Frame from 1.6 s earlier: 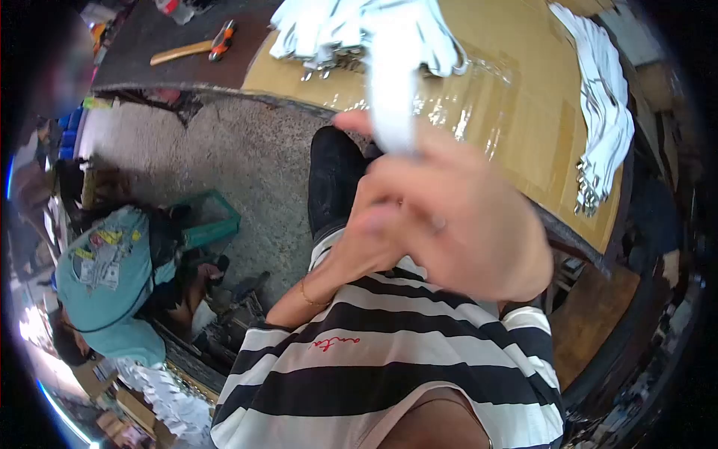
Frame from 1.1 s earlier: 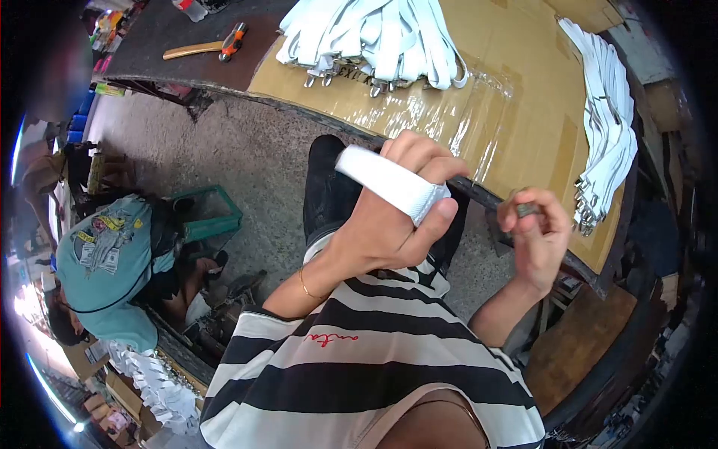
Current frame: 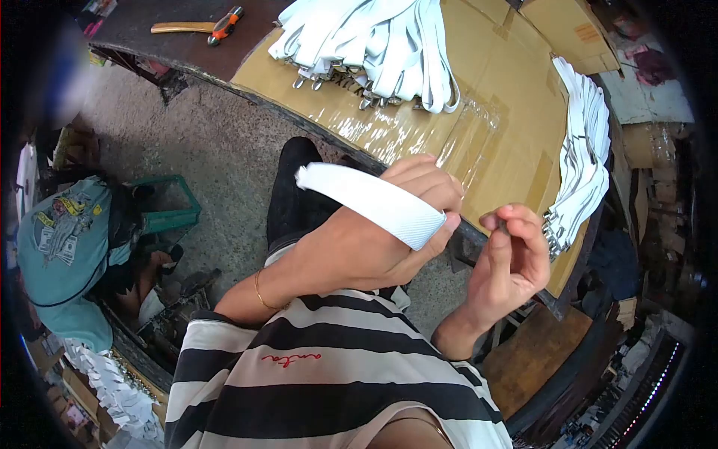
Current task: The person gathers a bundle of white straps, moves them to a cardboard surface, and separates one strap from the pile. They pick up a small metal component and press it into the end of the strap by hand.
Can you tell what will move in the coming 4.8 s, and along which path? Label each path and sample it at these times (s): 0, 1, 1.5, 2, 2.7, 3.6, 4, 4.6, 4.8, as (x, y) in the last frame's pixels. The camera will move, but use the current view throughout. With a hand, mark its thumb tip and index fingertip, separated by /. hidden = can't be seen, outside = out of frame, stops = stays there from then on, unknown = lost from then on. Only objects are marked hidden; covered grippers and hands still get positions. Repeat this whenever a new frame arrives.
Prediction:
white strap with metal clips: (376, 202) (372, 214) (374, 220) (371, 232) (372, 231) (376, 224) (379, 231) (381, 225) (377, 216)
small dark metal piece: (501, 226) (438, 237) (435, 250) hidden hidden hidden hidden hidden hidden
left hand: (446, 217)/(448, 215) (420, 230)/(419, 219) (426, 236)/(419, 231) (424, 243)/(413, 242) (426, 245)/(417, 240) (421, 238)/(409, 233) (424, 246)/(420, 243) (427, 237)/(414, 233) (422, 236)/(413, 233)
right hand: (499, 231)/(514, 220) (438, 240)/(452, 240) (423, 255)/(448, 258) (411, 282)/(427, 279) (417, 275)/(440, 279) (410, 275)/(426, 274) (434, 268)/(455, 270) (417, 272)/(435, 274) (435, 241)/(450, 247)

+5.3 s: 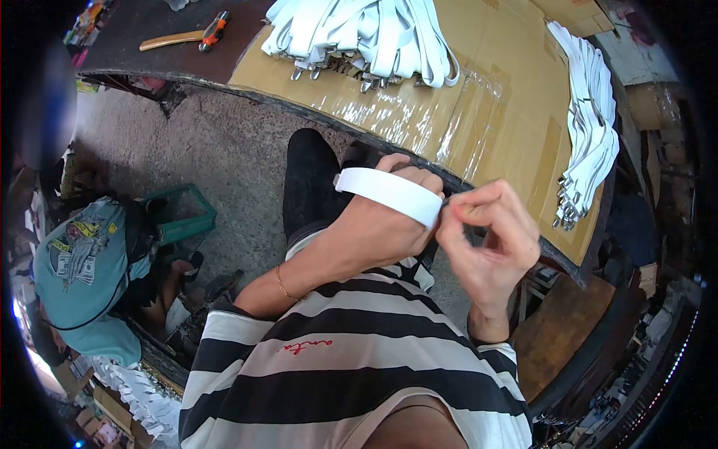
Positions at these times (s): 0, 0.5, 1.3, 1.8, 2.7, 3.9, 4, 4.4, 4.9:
white strap with metal clips: (392, 192) (402, 193) (403, 211) (404, 207) (414, 210) (416, 212) (419, 215) (407, 211) (410, 236)
small dark metal piece: hidden hidden hidden hidden hidden (492, 247) (491, 245) (489, 234) (486, 221)
left hand: (439, 210)/(431, 204) (445, 213)/(441, 208) (446, 221)/(442, 217) (436, 254)/(446, 236) (436, 266)/(443, 245) (457, 242)/(466, 237) (454, 244)/(466, 235) (445, 242)/(460, 227) (462, 250)/(459, 204)
right hand: (446, 216)/(459, 218) (451, 218)/(465, 219) (441, 275)/(454, 272) (442, 266)/(457, 254) (450, 281)/(463, 268) (490, 250)/(504, 248) (482, 252)/(496, 244) (466, 233)/(483, 222) (489, 228)/(493, 213)

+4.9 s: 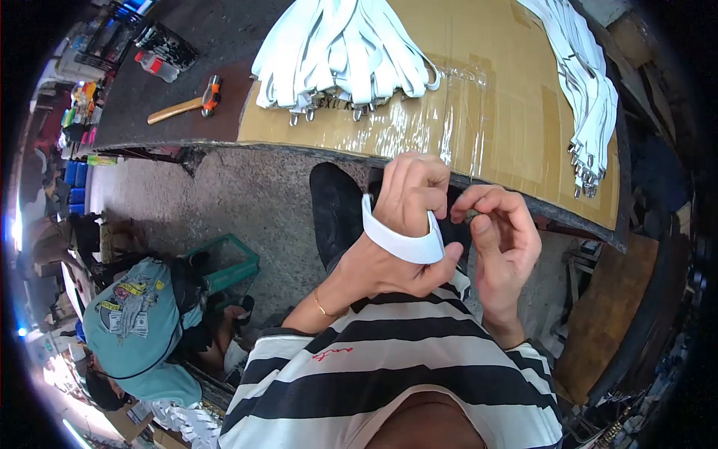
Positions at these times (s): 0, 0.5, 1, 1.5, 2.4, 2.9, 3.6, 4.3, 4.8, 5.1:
white strap with metal clips: (404, 245) (337, 280) (412, 308) (396, 241) (373, 252) (377, 226) (385, 232) (390, 223) (388, 212) (381, 220)
small dark metal piece: (471, 214) hidden hidden hidden hidden hidden hidden hidden (409, 189) (406, 196)
left hand: (459, 247)/(439, 206) (423, 212)/(421, 186) (409, 213)/(413, 202) (373, 218)/(387, 201) (358, 215)/(366, 196) (350, 205)/(359, 183) (368, 213)/(374, 192) (361, 210)/(368, 189) stops
right hand: (474, 220)/(477, 205) (378, 285)/(374, 263) (451, 291)/(434, 264) (455, 242)/(467, 240) (402, 223)/(382, 211) (391, 202)/(385, 196) (404, 226)/(384, 205) (390, 194)/(388, 188) (412, 191)/(406, 176) (419, 198)/(405, 172)

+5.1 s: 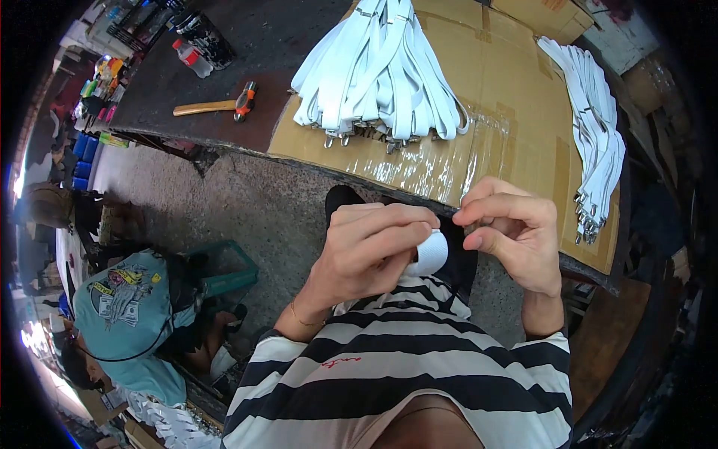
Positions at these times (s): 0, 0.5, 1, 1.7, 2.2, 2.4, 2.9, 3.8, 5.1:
white strap with metal clips: (431, 254) (431, 267) (421, 275) (431, 273) (438, 279) (441, 280) (443, 271) stops
small dark metal piece: (457, 236) (453, 246) (437, 259) (445, 255) (447, 243) (452, 247) (450, 238) (458, 240) (465, 257)
left hand: (409, 239)/(428, 228) (410, 251)/(419, 247) (407, 253)/(414, 246) (412, 247)/(418, 239) (418, 257)/(420, 250) (420, 255)/(424, 245) (416, 244)/(417, 240) (419, 239)/(424, 237) (424, 256)/(427, 253)
right hand: (465, 238)/(459, 217) (456, 256)/(450, 232) (439, 267)/(435, 247) (446, 257)/(439, 246) (438, 249)/(444, 243) (448, 251)/(449, 248) (441, 249)/(444, 235) (455, 246)/(451, 230) (466, 261)/(457, 245)

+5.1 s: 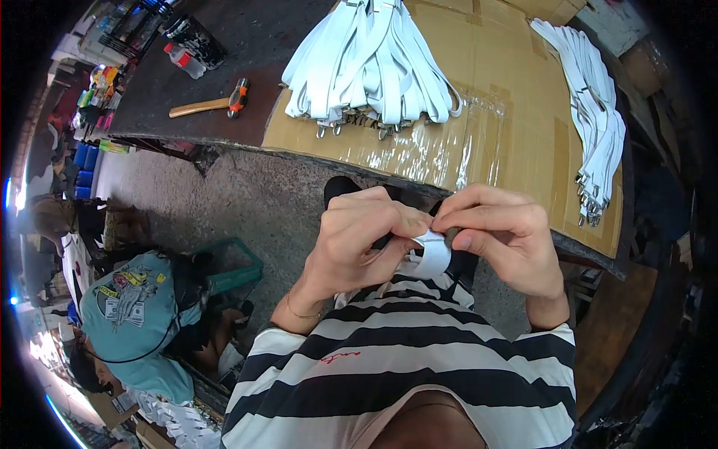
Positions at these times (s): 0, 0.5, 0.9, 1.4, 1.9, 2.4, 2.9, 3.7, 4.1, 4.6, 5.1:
white strap with metal clips: (433, 255) (439, 254) (438, 257) (439, 260) (444, 252) (447, 249) (452, 264) (447, 261) (446, 258) (443, 258) (436, 254)
small dark metal piece: (452, 236) (453, 228) (459, 234) (456, 231) (461, 232) (460, 225) (472, 225) (486, 227) (478, 236) (479, 214) (453, 192)
left hand: (412, 237)/(412, 233) (414, 233)/(420, 232) (412, 232)/(423, 231) (421, 236)/(431, 230) (422, 242)/(436, 232) (423, 233)/(431, 224) (427, 240)/(434, 237) (428, 236)/(425, 239) (426, 232)/(431, 238) (429, 242)/(441, 245) (417, 235)/(430, 237)
right hand: (454, 240)/(443, 223) (446, 234)/(447, 229) (457, 237)/(451, 229) (454, 236)/(448, 230) (459, 235)/(454, 229) (456, 234)/(458, 227) (473, 230)/(462, 220) (485, 235)/(481, 220) (479, 246)/(475, 221) (479, 224)/(473, 206) (459, 187)/(446, 181)

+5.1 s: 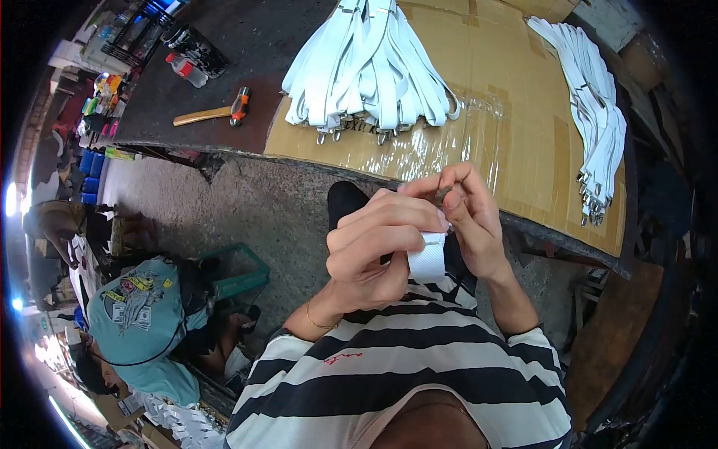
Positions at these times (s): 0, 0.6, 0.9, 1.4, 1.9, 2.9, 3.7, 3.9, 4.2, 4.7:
white strap with metal clips: (426, 257) (418, 271) (370, 300) (300, 325) (274, 359) (296, 374) (296, 339) (308, 317) (339, 211) (350, 19)
small dark metal piece: (443, 195) (431, 203) (482, 177) hidden hidden (481, 191) hidden hidden hidden hidden
left hand: (409, 239)/(419, 241) (426, 245)/(427, 245) (294, 334)/(282, 327) (231, 361)/(210, 344) (275, 372)/(248, 339) (299, 360)/(279, 360) (279, 314)/(270, 323) (291, 289)/(279, 293) (337, 196)/(330, 186) (322, 33)/outside
right hand: (448, 191)/(437, 185) (438, 205)/(428, 197) (496, 178)/(476, 170) (518, 168)/(516, 165) (518, 169)/(516, 166) (482, 194)/(483, 176) (299, 312)/(303, 300) (297, 269)/(314, 259) (363, 166)/(368, 167) (459, 78)/(458, 86)

